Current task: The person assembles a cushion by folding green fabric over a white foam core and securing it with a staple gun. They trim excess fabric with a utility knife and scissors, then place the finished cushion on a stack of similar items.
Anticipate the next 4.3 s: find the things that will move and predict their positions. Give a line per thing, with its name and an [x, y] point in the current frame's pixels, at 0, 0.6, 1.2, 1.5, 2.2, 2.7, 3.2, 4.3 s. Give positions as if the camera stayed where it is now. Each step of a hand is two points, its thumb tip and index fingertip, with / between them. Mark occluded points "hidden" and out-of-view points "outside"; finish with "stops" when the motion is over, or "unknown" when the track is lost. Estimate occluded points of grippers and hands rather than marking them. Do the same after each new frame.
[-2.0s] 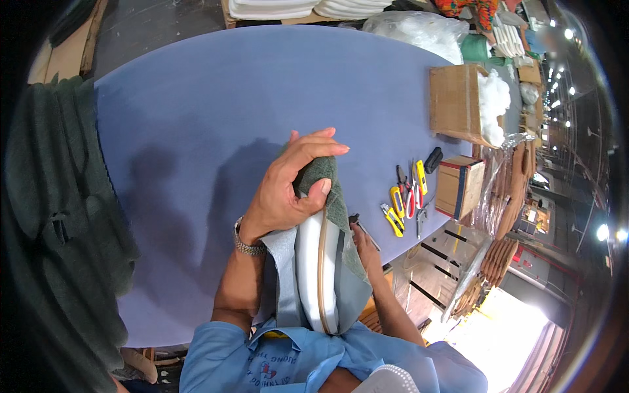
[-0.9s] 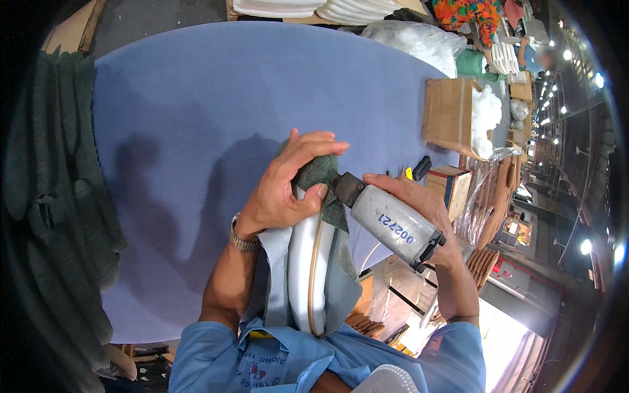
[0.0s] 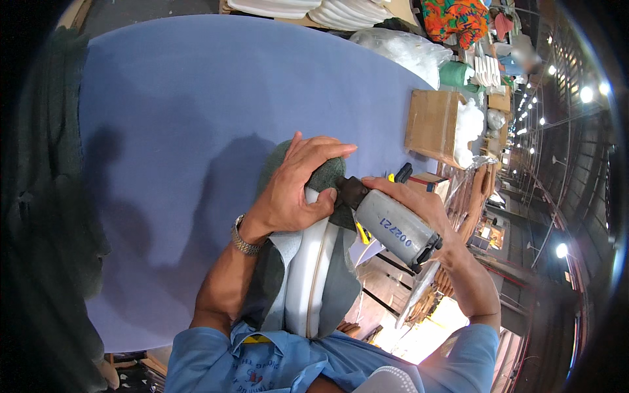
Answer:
green fabric-covered foam cushion: [305, 248] [311, 238] [305, 255] [308, 261] [317, 266] [319, 264] [339, 257] [287, 255]
silver pneumatic staple gun: [391, 224] [385, 212] [393, 236] [334, 225] [419, 274] [419, 274] [419, 274] hidden
left hand: [333, 195]/[348, 150] [342, 192]/[352, 143] [310, 200]/[332, 140] [307, 196]/[331, 133] [321, 182]/[339, 147] [338, 152]/[335, 143] [342, 173]/[350, 173] [310, 109]/[329, 109]
right hand: [382, 247]/[366, 178] [379, 241]/[361, 168] [364, 240]/[372, 195] [316, 240]/[330, 207] [342, 167]/[340, 168] [347, 175]/[346, 171] [344, 206]/[353, 195] [287, 176]/[289, 137]

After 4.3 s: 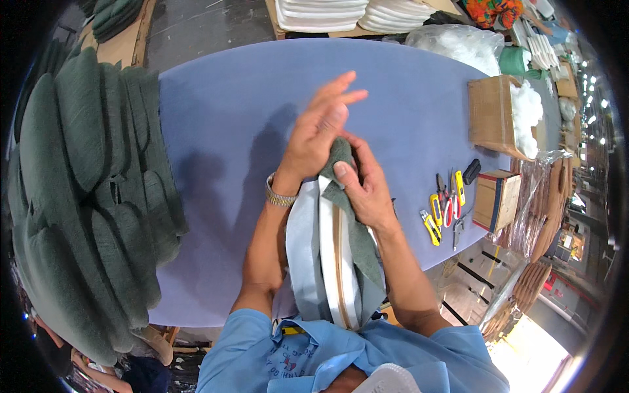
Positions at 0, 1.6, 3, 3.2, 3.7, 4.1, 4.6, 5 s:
green fabric-covered foam cushion: [334, 238] [345, 234] [355, 237] [365, 243] [363, 260] [454, 349] [428, 348] [428, 331]
silver pneumatic staple gun: hidden [424, 212] [425, 187] [426, 189] [385, 232] [447, 331] stops
left hand: [338, 107]/[361, 106] [358, 184]/[363, 125] [370, 181]/[373, 126] [369, 154]/[377, 120] [403, 102]/[396, 133] [508, 341]/[521, 286] [423, 372]/[405, 335] [408, 343]/[385, 314]
right hand: [332, 166]/[336, 135] [412, 238]/[401, 168] [410, 207]/[396, 152] [417, 208]/[414, 164] [391, 242]/[396, 219] [450, 354]/[506, 300] [442, 350]/[459, 313] [459, 340]/[462, 290]

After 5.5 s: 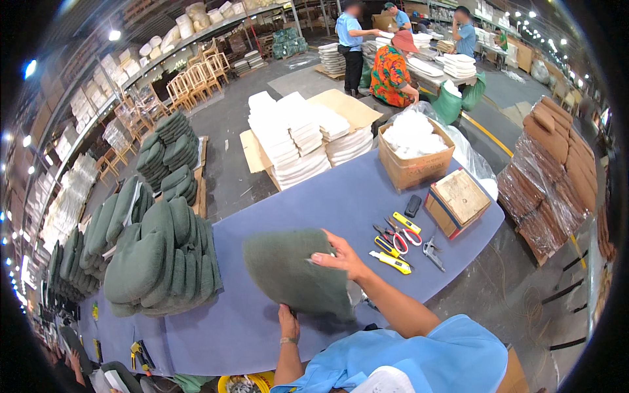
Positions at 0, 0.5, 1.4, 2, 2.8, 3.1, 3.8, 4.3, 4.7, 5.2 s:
green fabric-covered foam cushion: [297, 273] [291, 324] [310, 333] [313, 331] [311, 327] [314, 328] [313, 334] stops
large yellow utility knife: [392, 262] [392, 262] [392, 262] [392, 262] [392, 262] [390, 261] [324, 308] [324, 315] stops
left hand: [276, 302]/[284, 298] [276, 337]/[279, 341] [306, 297]/[300, 282] [304, 291]/[302, 289] [305, 294]/[304, 290] [307, 290]/[306, 288] [311, 290]/[310, 289] [308, 291]/[306, 288] stops
right hand: [311, 259]/[302, 234] [305, 292]/[310, 260] [324, 294]/[325, 299] [318, 293]/[322, 292] [359, 267]/[363, 259] [390, 266]/[392, 255] [314, 304]/[313, 299] [314, 308]/[314, 304] stops

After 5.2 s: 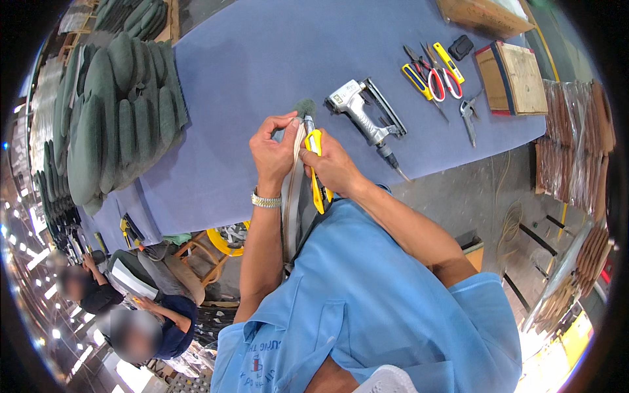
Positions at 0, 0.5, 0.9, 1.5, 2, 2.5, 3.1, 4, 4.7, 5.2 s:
green fabric-covered foam cushion: [296, 192] [294, 189] [293, 190] [294, 189] [305, 192] [307, 185] [291, 190] [289, 188] [299, 191] [302, 189]
silver pneumatic staple gun: [365, 112] [365, 112] [365, 112] [365, 112] [365, 112] [365, 112] [365, 112] [365, 112] [363, 109] [358, 133]
large yellow utility knife: [316, 168] [313, 169] [311, 171] [307, 171] [417, 122] [411, 120] stops
left hand: [295, 121]/[292, 121] [292, 118]/[289, 120] [290, 118]/[289, 120] [286, 115]/[285, 120] [317, 150]/[294, 103] [319, 152]/[315, 120] [294, 130]/[299, 113] [309, 127]/[306, 97] [315, 135]/[301, 104] [319, 138]/[301, 106]
right hand: [299, 151]/[305, 149] [297, 154]/[302, 151] [298, 156]/[302, 152] [297, 159]/[302, 153] [405, 112]/[418, 104] [326, 113]/[337, 142] [315, 129]/[325, 142] [316, 134]/[317, 145] [353, 120]/[362, 97] [359, 154]/[352, 114]

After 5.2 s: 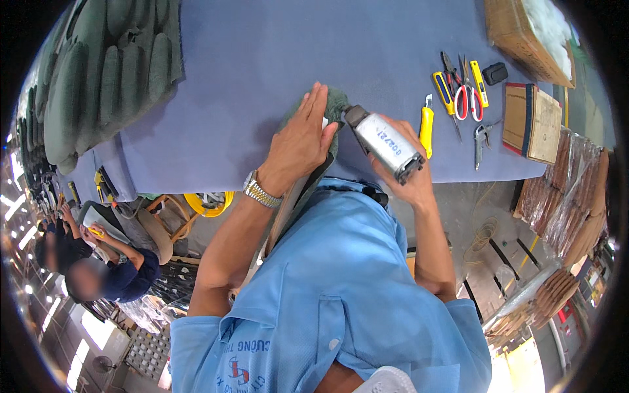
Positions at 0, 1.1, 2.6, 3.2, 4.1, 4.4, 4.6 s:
green fabric-covered foam cushion: [303, 179] [296, 159] [308, 178] [302, 189] [303, 175] stops
silver pneumatic staple gun: [385, 143] [367, 148] [384, 149] [393, 162] stops
large yellow utility knife: [427, 128] [427, 128] [427, 128] [428, 112] [311, 141] [313, 138] [315, 136]
left hand: [333, 127]/[321, 87] [325, 137]/[323, 95] [336, 133]/[328, 102] [315, 126]/[306, 100] [307, 156]/[306, 121] [310, 155]/[309, 119] [312, 152]/[307, 119]
right hand: [373, 158]/[378, 115] [362, 159]/[357, 119] [379, 163]/[387, 134] [416, 122]/[429, 112] [329, 127]/[334, 131] stops

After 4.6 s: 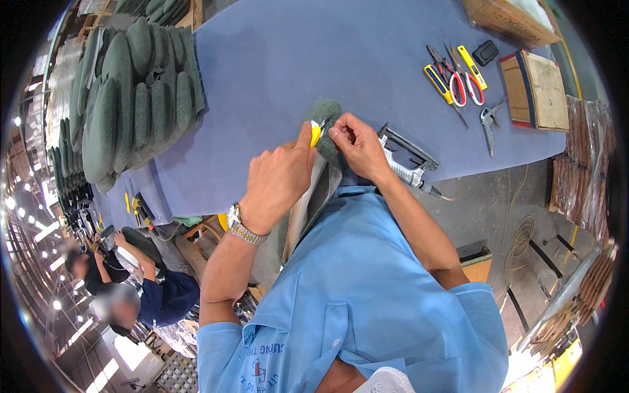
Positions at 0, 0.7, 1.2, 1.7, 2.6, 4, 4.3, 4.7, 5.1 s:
green fabric-covered foam cushion: [314, 180] [311, 183] [314, 185] [315, 185] [293, 209] [314, 184] [321, 173] [321, 179] [325, 179]
large yellow utility knife: [313, 139] [311, 144] [309, 154] [312, 159] [219, 191] [440, 120] [407, 109] stops
left hand: [312, 153]/[306, 126] [309, 159]/[306, 134] [312, 167]/[306, 142] [313, 175]/[305, 148] [237, 181]/[234, 167] [361, 198]/[359, 155] [331, 181]/[325, 136] [342, 179]/[342, 130] [337, 171]/[342, 127]
right hand: [330, 131]/[336, 136] [332, 128]/[339, 134] [336, 131]/[341, 136] [339, 133]/[343, 139] [316, 115]/[322, 109] [432, 120]/[437, 121] [375, 145]/[390, 123] [356, 167]/[365, 159] [361, 156]/[359, 156]

